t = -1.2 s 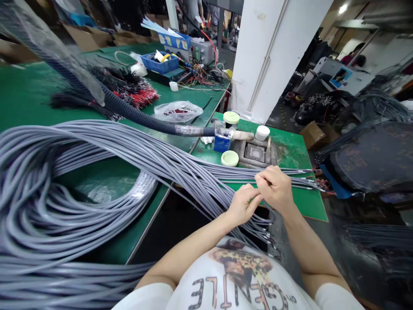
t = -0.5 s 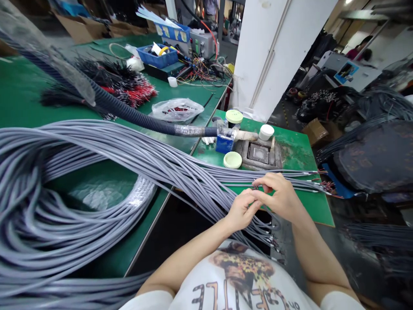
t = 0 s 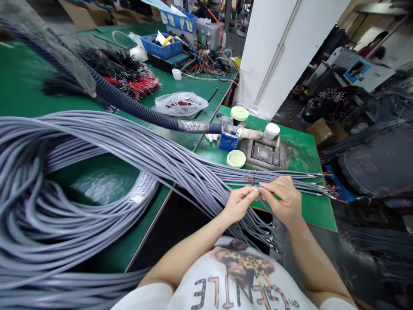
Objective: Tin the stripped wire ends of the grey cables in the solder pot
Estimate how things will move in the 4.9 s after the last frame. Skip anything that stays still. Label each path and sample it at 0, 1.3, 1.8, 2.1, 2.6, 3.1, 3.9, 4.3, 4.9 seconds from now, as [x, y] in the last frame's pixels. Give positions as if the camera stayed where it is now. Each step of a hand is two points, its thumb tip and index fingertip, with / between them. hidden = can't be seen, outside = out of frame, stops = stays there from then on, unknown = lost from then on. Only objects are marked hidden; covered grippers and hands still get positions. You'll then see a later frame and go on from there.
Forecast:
grey cable with stripped wire ends: [268, 209] [280, 185] [268, 178] [266, 176] [264, 176] [273, 171] [269, 171] [277, 221] [269, 205]
left hand: [257, 193]/[260, 200] [229, 173]/[232, 171] [230, 173]/[233, 172] [230, 173]/[233, 171] [230, 173]/[233, 171] [231, 174]/[233, 172] [231, 174]/[233, 172] [255, 178]/[263, 183] [268, 198]/[272, 206]
right hand: [263, 190]/[259, 187] [256, 146]/[253, 146] [240, 143]/[238, 144] [236, 144]/[236, 145] [236, 144]/[236, 145] [269, 137]/[268, 137] [268, 138]/[267, 139] [269, 200]/[258, 197] [268, 211]/[269, 219]

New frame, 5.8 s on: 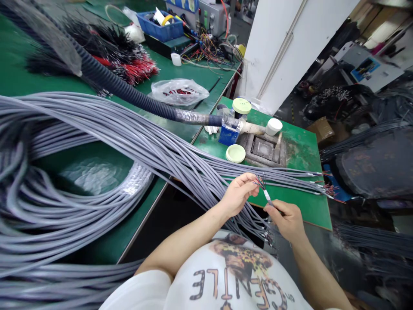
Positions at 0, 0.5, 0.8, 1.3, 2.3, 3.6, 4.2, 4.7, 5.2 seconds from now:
grey cable with stripped wire ends: [270, 203] [271, 203] [275, 197] [281, 204] [290, 205] [291, 199] [279, 201] [278, 206] [280, 207]
left hand: [259, 185]/[256, 183] [261, 184]/[256, 182] [267, 184]/[262, 185] [265, 181]/[262, 183] [265, 181]/[265, 179] [258, 184]/[261, 184] [268, 180]/[269, 182] [266, 181]/[265, 188] [269, 182]/[267, 190]
right hand: [267, 207]/[269, 218] [267, 206]/[269, 217] [267, 196]/[266, 191] [264, 182]/[264, 180] [269, 158]/[276, 160] [275, 156]/[282, 157] [266, 170]/[264, 175] [266, 173]/[263, 180] [268, 176]/[267, 182]

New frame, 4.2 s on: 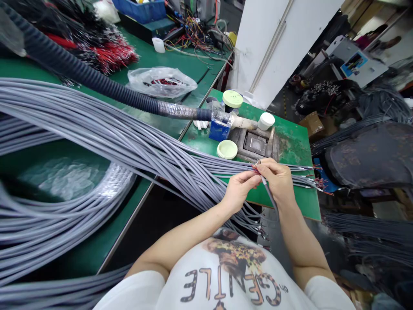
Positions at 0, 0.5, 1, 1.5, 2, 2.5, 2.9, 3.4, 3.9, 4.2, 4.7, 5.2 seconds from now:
grey cable with stripped wire ends: [272, 198] [270, 203] [272, 204] [278, 207] [286, 206] [271, 179] hidden hidden hidden hidden hidden hidden
grey cable with stripped wire ends: hidden hidden hidden hidden hidden hidden [290, 212] [273, 200] [270, 197] [265, 197] [277, 212] [276, 217]
left hand: [260, 177]/[261, 178] [258, 178]/[257, 185] [261, 179]/[259, 187] [267, 181]/[265, 190] [284, 191]/[281, 197] [263, 187]/[264, 182] [268, 209]/[266, 210] [268, 185]/[263, 185] [264, 181]/[260, 183] [263, 176]/[261, 173] [267, 190]/[269, 188] [257, 180]/[254, 182]
right hand: [258, 166]/[256, 171] [258, 169]/[255, 176] [261, 172]/[259, 179] [268, 176]/[265, 181] [285, 209]/[281, 210] unknown

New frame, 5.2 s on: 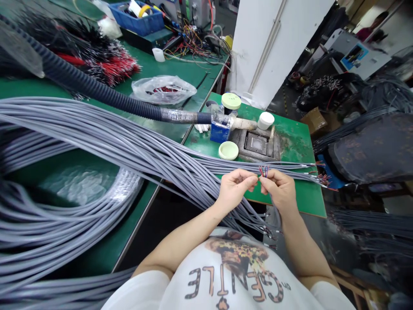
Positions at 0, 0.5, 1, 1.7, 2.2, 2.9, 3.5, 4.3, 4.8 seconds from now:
grey cable with stripped wire ends: [277, 214] [274, 200] [268, 199] [268, 193] [267, 192] [279, 184] [279, 184] [268, 188] [279, 185]
left hand: [257, 178]/[255, 180] [228, 169]/[227, 168] [231, 161]/[232, 161] [230, 172]/[233, 170] stops
right hand: [260, 178]/[262, 183] [245, 154]/[249, 158] [235, 157]/[239, 162] [234, 146]/[235, 149] [234, 145]/[235, 148] [265, 141]/[266, 144] [265, 140]/[266, 144] [234, 146]/[235, 148] [263, 139]/[265, 144]

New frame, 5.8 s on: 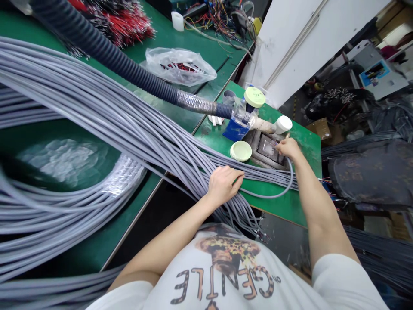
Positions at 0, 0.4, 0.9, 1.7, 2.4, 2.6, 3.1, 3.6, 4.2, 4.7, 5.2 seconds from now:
grey cable with stripped wire ends: [284, 193] [300, 217] [301, 221] [286, 228] [275, 230] [276, 232] [271, 226] [271, 212] [279, 186] [275, 187] [289, 176]
left hand: [242, 177]/[244, 176] [249, 176]/[250, 173] [281, 181]/[277, 176] [290, 209]/[288, 213] [281, 213]/[278, 219] [281, 214]/[279, 219] [272, 205]/[271, 206] [261, 178]/[264, 181] [238, 177]/[241, 173] stops
right hand: [279, 147]/[279, 152] [287, 161]/[288, 170] [287, 181]/[283, 186] [291, 190]/[287, 194] [285, 182]/[282, 189] [277, 188]/[277, 198] [276, 185]/[274, 189] [266, 200]/[260, 194] [266, 143]/[261, 143] [258, 142]/[256, 143] [295, 143]/[292, 143]

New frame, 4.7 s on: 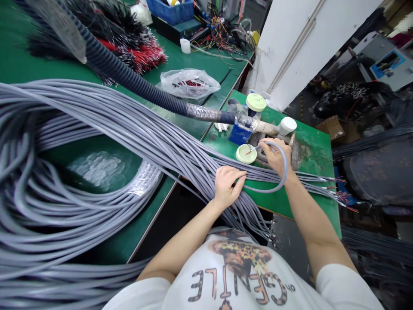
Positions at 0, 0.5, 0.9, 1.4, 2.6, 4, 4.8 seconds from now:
grey cable with stripped wire ends: [281, 185] [294, 174] [290, 170] [305, 196] [288, 213] [303, 184] hidden
grey cable with stripped wire ends: hidden hidden hidden hidden hidden [277, 228] [311, 222]
left hand: [244, 178]/[246, 175] [244, 178]/[246, 175] [243, 179]/[246, 175] [244, 179]/[247, 176] [285, 198]/[282, 204] [293, 189]/[291, 189] [295, 215]/[293, 209]
right hand: [261, 143]/[259, 144] [299, 141]/[296, 142] [294, 141]/[292, 142] [303, 155]/[299, 151] [292, 225]/[292, 223] [290, 224]/[281, 223] [311, 229]/[303, 216]

